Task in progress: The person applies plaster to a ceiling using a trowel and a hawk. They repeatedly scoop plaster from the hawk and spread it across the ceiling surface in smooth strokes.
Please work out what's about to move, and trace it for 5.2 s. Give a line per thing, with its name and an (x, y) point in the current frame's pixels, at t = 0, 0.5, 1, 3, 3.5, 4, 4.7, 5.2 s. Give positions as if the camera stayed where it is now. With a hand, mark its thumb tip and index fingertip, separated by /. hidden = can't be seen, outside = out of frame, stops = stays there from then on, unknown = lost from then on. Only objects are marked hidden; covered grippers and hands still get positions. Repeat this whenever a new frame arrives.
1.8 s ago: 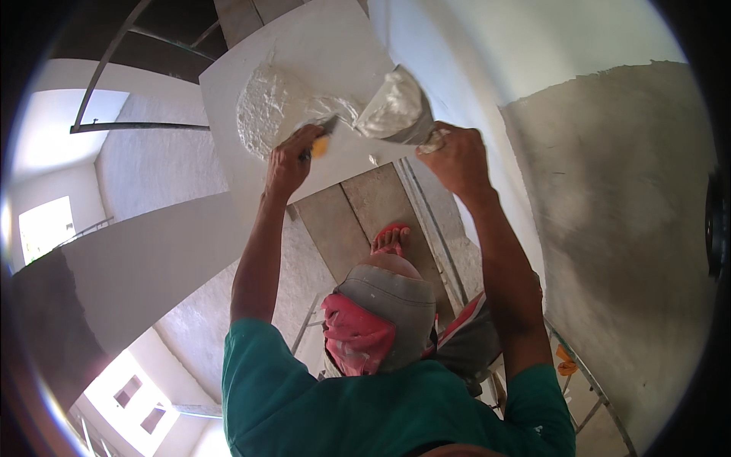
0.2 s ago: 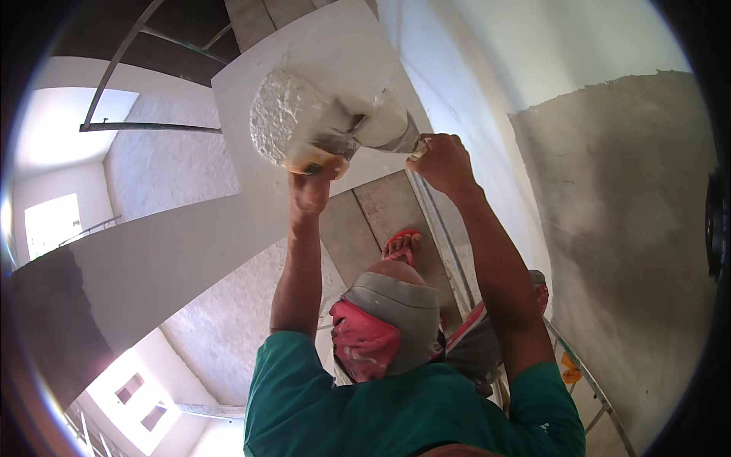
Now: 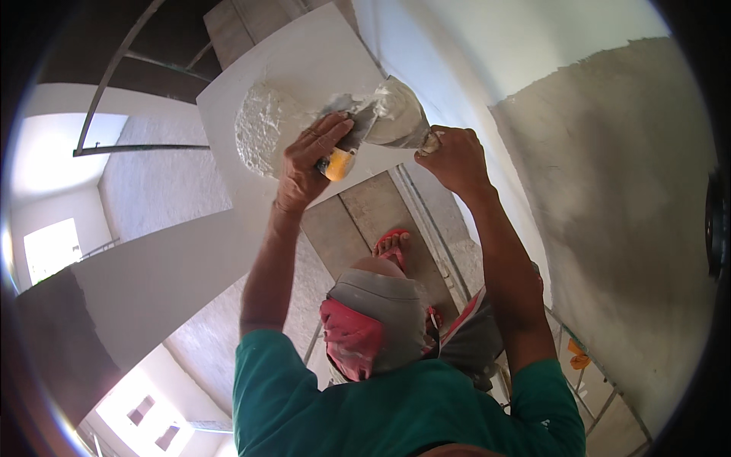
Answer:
wide skimming blade with yellow and black handle: (345, 137) (380, 148) (548, 218) (474, 121) (548, 87) hidden (466, 137) (478, 127)
metal putty knife: (399, 118) (537, 116) (575, 171) hidden (673, 362) (685, 335) hidden hidden
left hand: (335, 144)/(347, 120) (355, 169)/(343, 130) (535, 219)/(538, 191) (471, 120)/(470, 118) (544, 80)/(540, 77) unknown
right hand: (421, 155)/(431, 146) (525, 173)/(529, 163) (562, 201)/(579, 181) unknown

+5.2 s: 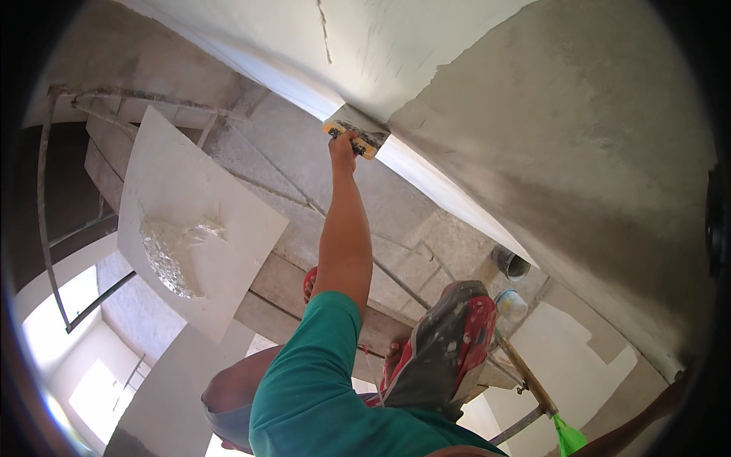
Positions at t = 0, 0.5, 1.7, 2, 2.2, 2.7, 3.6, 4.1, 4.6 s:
wide skimming blade with yellow and black handle: (358, 129) (361, 81) (347, 138) (355, 126) (355, 122) (351, 54) (345, 156) (367, 135) (378, 97)
left hand: (353, 131)/(352, 129) (347, 71)/(346, 71) (338, 140)/(339, 139) (348, 124)/(349, 125) (348, 118)/(350, 119) (338, 34)/(338, 39) (339, 157)/(340, 157) (361, 133)/(362, 134) (371, 84)/(371, 84)

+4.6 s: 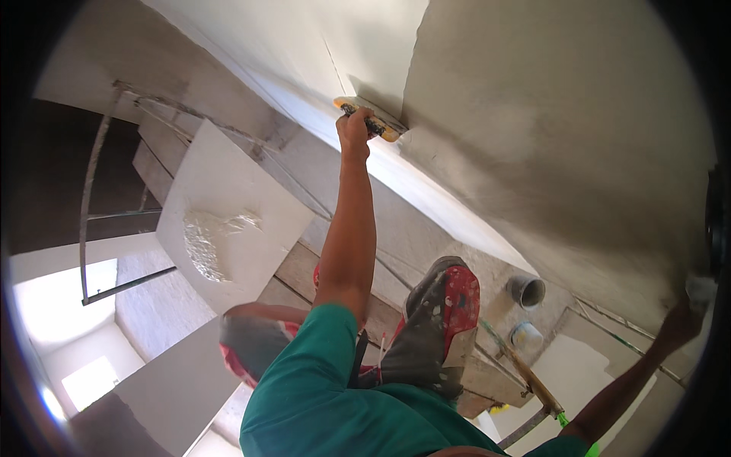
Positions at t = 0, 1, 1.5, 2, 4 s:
wide skimming blade with yellow and black handle: (373, 118) (343, 159) (363, 145) (344, 90) (355, 97)
left hand: (368, 109)/(369, 110) (339, 161)/(339, 161) (359, 146)/(359, 148) (332, 83)/(334, 85) (347, 88)/(350, 90)

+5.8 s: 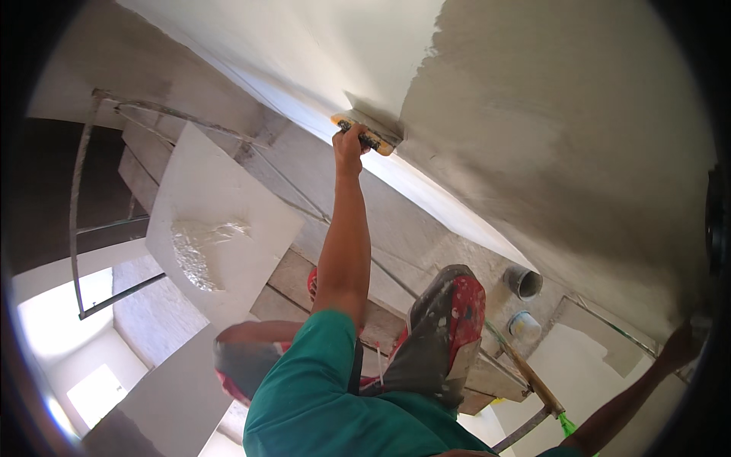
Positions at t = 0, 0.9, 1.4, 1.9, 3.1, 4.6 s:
wide skimming blade with yellow and black handle: (369, 130) (341, 159) (379, 160) (382, 136) (379, 221) (425, 322)
metal putty knife: hidden (703, 284) (701, 302) hidden (518, 242) (489, 234)
left hand: (362, 126)/(363, 128) (333, 165)/(330, 155) (376, 162)/(375, 163) (376, 130)/(377, 133) (376, 268)/(358, 211) (387, 342)/(388, 295)
right hand: (690, 315)/(700, 310) (696, 289)/(702, 290) unknown

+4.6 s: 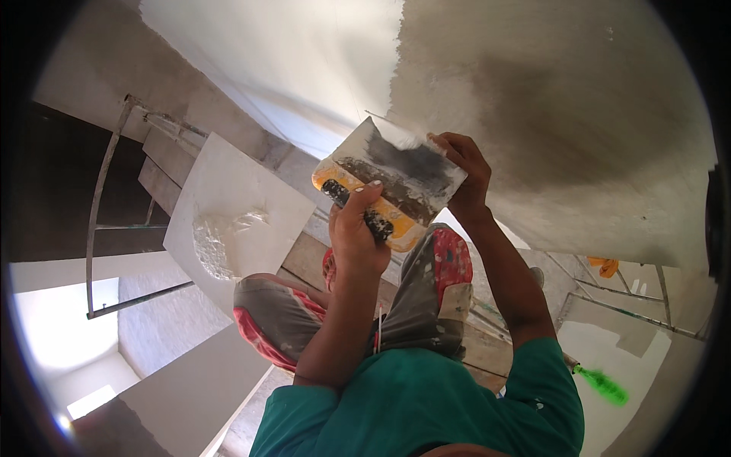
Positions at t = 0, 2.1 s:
wide skimming blade with yellow and black handle: (391, 183) (380, 127)
metal putty knife: (420, 137) (670, 217)
left hand: (369, 190)/(369, 171) (377, 126)/(375, 125)
right hand: (432, 164)/(433, 137) (669, 217)/(677, 207)

